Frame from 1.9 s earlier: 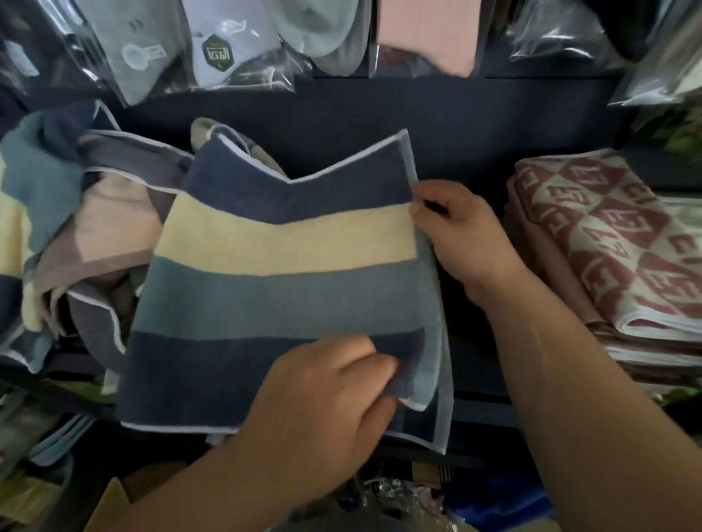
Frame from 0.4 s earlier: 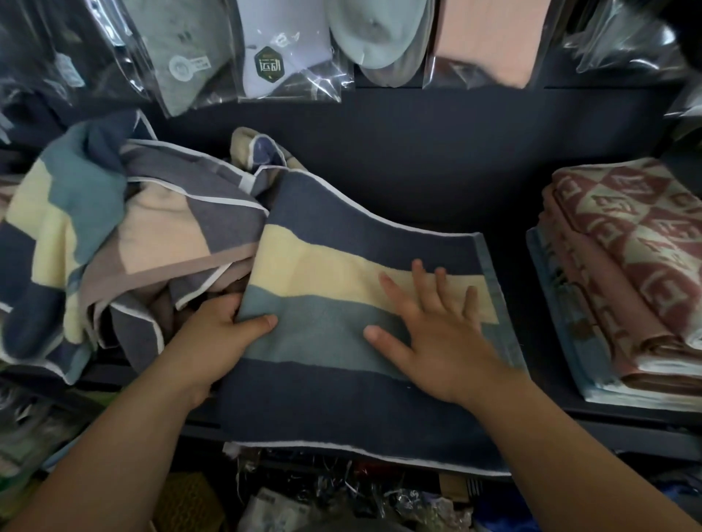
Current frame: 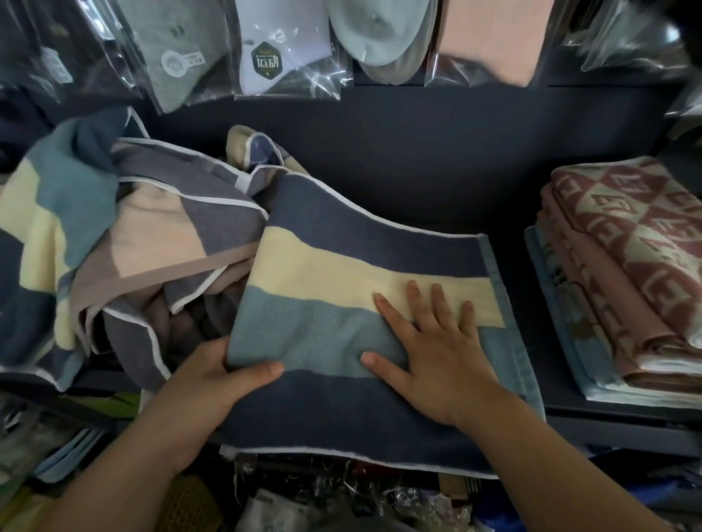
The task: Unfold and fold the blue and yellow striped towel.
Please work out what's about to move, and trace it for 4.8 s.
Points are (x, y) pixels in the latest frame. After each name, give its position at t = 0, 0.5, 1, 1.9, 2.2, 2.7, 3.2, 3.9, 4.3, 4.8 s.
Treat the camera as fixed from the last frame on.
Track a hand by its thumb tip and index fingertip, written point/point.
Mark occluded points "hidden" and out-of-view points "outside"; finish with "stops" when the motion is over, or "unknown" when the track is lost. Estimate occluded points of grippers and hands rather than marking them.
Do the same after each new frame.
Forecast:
blue and yellow striped towel: (367, 327) (362, 327) (440, 343) (440, 360) (443, 363) (452, 366) (459, 339) (483, 310) (481, 305) (469, 284)
left hand: (291, 373)/(293, 350) (300, 391)/(299, 296) (516, 376)/(522, 310) (495, 273)/(468, 230) (476, 274)/(456, 260) (501, 263)/(489, 249) (488, 234)/(464, 232) (478, 329)/(470, 281) (451, 417)/(439, 411) (346, 316)/(340, 309)
right hand: (366, 353)/(380, 290) (372, 349)/(383, 292) (529, 277)/(499, 282) (538, 371)/(525, 370) (514, 373)/(518, 338) (543, 407)/(539, 397) (483, 399)/(488, 372) (440, 412)/(457, 318) (467, 413)/(470, 345) (400, 313)/(399, 300)

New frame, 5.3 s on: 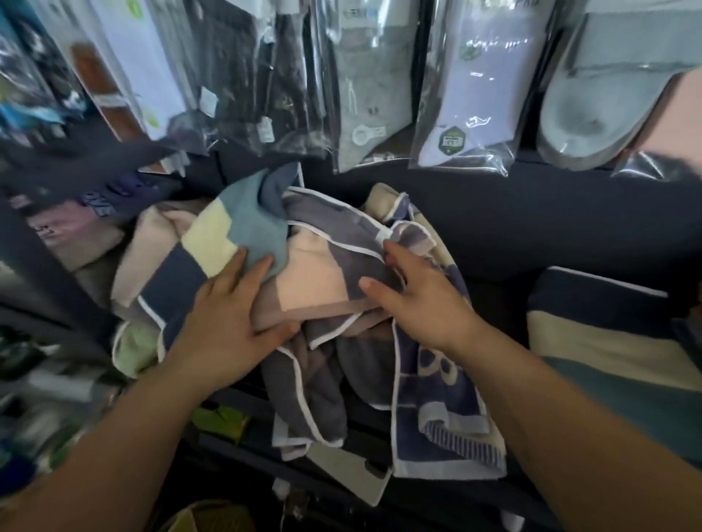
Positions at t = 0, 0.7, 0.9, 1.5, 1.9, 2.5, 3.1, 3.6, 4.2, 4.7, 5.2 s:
blue and yellow striped towel: (219, 247) (218, 232) (197, 242) (325, 313) (463, 334) (491, 369) (536, 396) (482, 359) (549, 422) (541, 387) (531, 390)
pink and grey checked towel: (324, 285) (324, 285) (324, 285) (324, 285) (324, 285) (324, 285) (314, 405) (334, 316) (372, 300) (305, 272) (262, 277)
left hand: (295, 323)/(270, 259) (215, 233)/(223, 241) (182, 159)/(200, 179) (422, 359)/(422, 373) (375, 378)/(315, 321) (326, 353)/(331, 329) (329, 401)/(342, 394) (273, 310)/(281, 290) (432, 367)/(386, 266) (274, 261)/(277, 224) (249, 290)/(206, 194)
right hand: (362, 280)/(383, 238) (343, 310)/(357, 263) (342, 310)/(359, 265) (391, 285)/(407, 321) (623, 231)/(657, 259) (559, 308)/(573, 276) (384, 375)/(403, 341) (503, 221)/(491, 251) (541, 301)/(538, 274) (462, 343)/(474, 313) (449, 355)/(481, 321)

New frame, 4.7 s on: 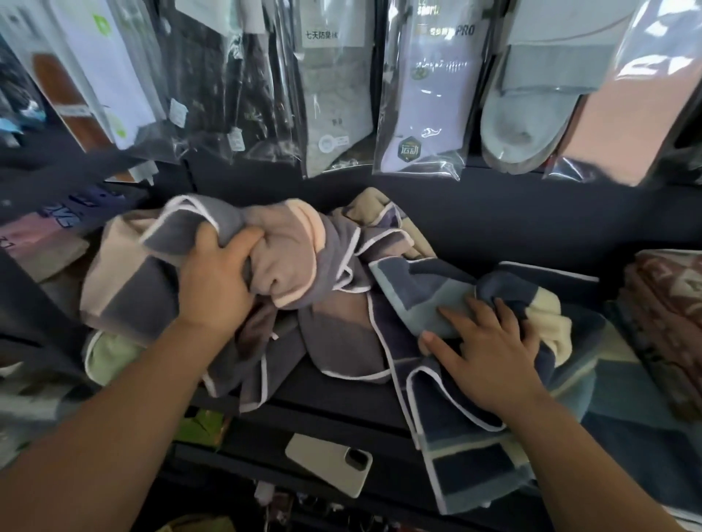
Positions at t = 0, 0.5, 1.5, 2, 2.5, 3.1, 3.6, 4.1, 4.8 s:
blue and yellow striped towel: (494, 362) (491, 366) (506, 372) (460, 333) (437, 328) (415, 374) (396, 373) (393, 375) (411, 439)
pink and grey checked towel: (280, 274) (237, 280) (213, 265) (189, 277) stops
left hand: (249, 264)/(250, 228) (226, 292)/(179, 201) (281, 262)/(290, 239) (346, 339)/(333, 264) (294, 217)/(311, 204) (315, 318)/(312, 310) (361, 264)/(360, 270) (303, 248)/(281, 261) (437, 302)/(424, 312)
right hand: (428, 331)/(438, 304) (417, 343)/(445, 311) (502, 298)/(509, 311) (396, 261)/(401, 273) (426, 315)/(439, 268) (421, 392)/(430, 402) (375, 318)/(378, 300) (522, 296)/(556, 313) (455, 320)/(445, 296)

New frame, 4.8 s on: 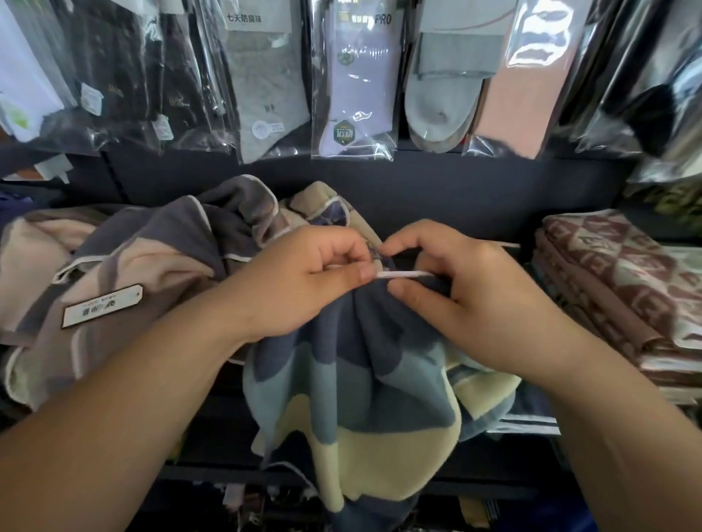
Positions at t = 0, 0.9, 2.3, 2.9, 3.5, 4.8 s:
blue and yellow striped towel: (367, 389) (367, 390) (342, 404) (341, 435) (332, 455) (314, 404)
left hand: (379, 264)/(370, 277) (372, 311)/(388, 266) (348, 333)/(339, 330) (335, 342)/(335, 356) (334, 356)/(359, 359) (210, 264)/(218, 283)
right hand: (396, 279)/(386, 259) (409, 322)/(397, 312) (352, 335)/(366, 339) (352, 324)/(368, 345) (343, 350)/(352, 366) (472, 432)/(515, 439)

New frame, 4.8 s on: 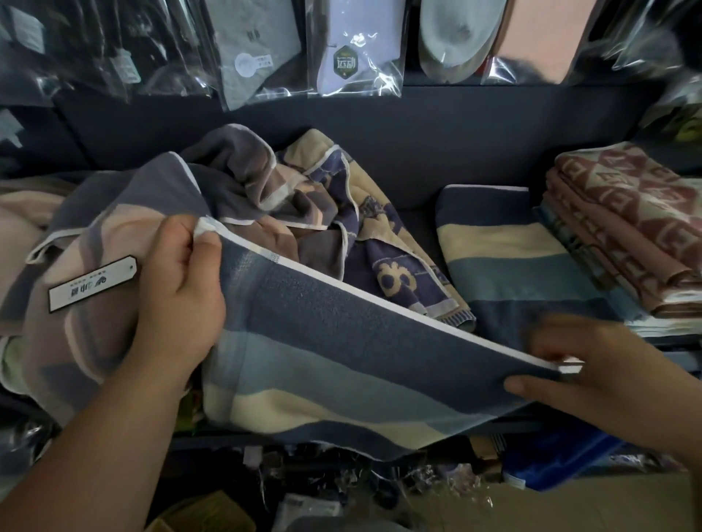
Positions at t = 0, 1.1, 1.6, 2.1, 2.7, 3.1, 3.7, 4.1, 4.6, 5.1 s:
blue and yellow striped towel: (346, 367) (442, 375) (444, 325) (449, 254) (460, 280) (442, 299) (440, 299) (439, 291) (436, 300) (449, 284)
left hand: (210, 227)/(223, 247) (295, 221)/(313, 223) (313, 207)/(316, 205) (334, 136)/(339, 135) (289, 278)/(310, 278) (316, 319)/(302, 319) (330, 269)/(303, 261) (315, 239)/(313, 234) (344, 271)/(326, 254) (338, 238)/(349, 213)
right hand: (512, 380)/(554, 382) (669, 229)/(675, 223) (576, 209)/(568, 213) (550, 155)/(551, 153) (621, 270)/(595, 297) (564, 340)/(576, 322) (555, 316)/(574, 275) (566, 311)/(555, 288) (538, 293)/(571, 262) (556, 307)/(554, 284)

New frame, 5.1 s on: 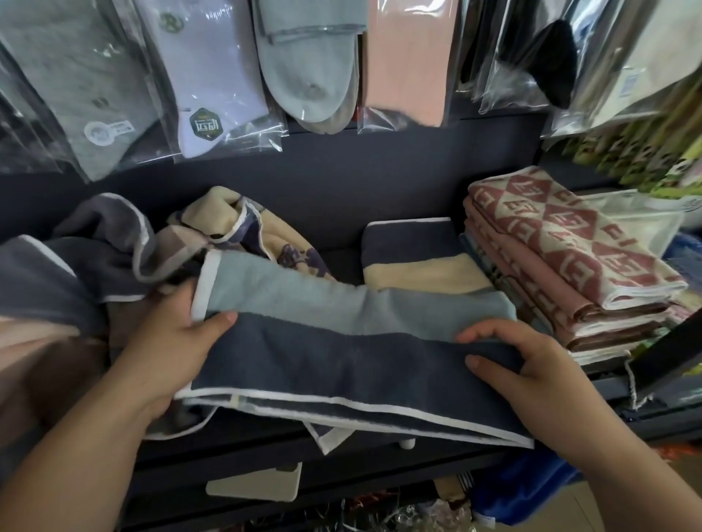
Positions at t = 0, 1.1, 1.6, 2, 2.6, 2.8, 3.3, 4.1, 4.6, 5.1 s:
blue and yellow striped towel: (353, 346) (351, 351) (388, 354) (388, 318) (408, 370) (422, 378) (460, 318) (451, 332) (452, 339) (453, 340)
left hand: (234, 305)/(242, 277) (364, 278)/(341, 270) (463, 284)/(437, 272) (461, 227)/(460, 192) (363, 194)/(357, 177) (374, 226)/(360, 219) (391, 195)/(386, 198) (403, 251)/(389, 212) (470, 267)/(468, 265) (467, 266)/(455, 239)
right hand: (467, 358)/(457, 337) (448, 316)/(452, 272) (451, 366)/(444, 330) (439, 310)/(521, 259) (461, 391)/(444, 360) (482, 487)/(445, 443) (547, 365)/(534, 338) (516, 372)/(544, 364) (551, 373)/(572, 409) (558, 379)/(576, 396)

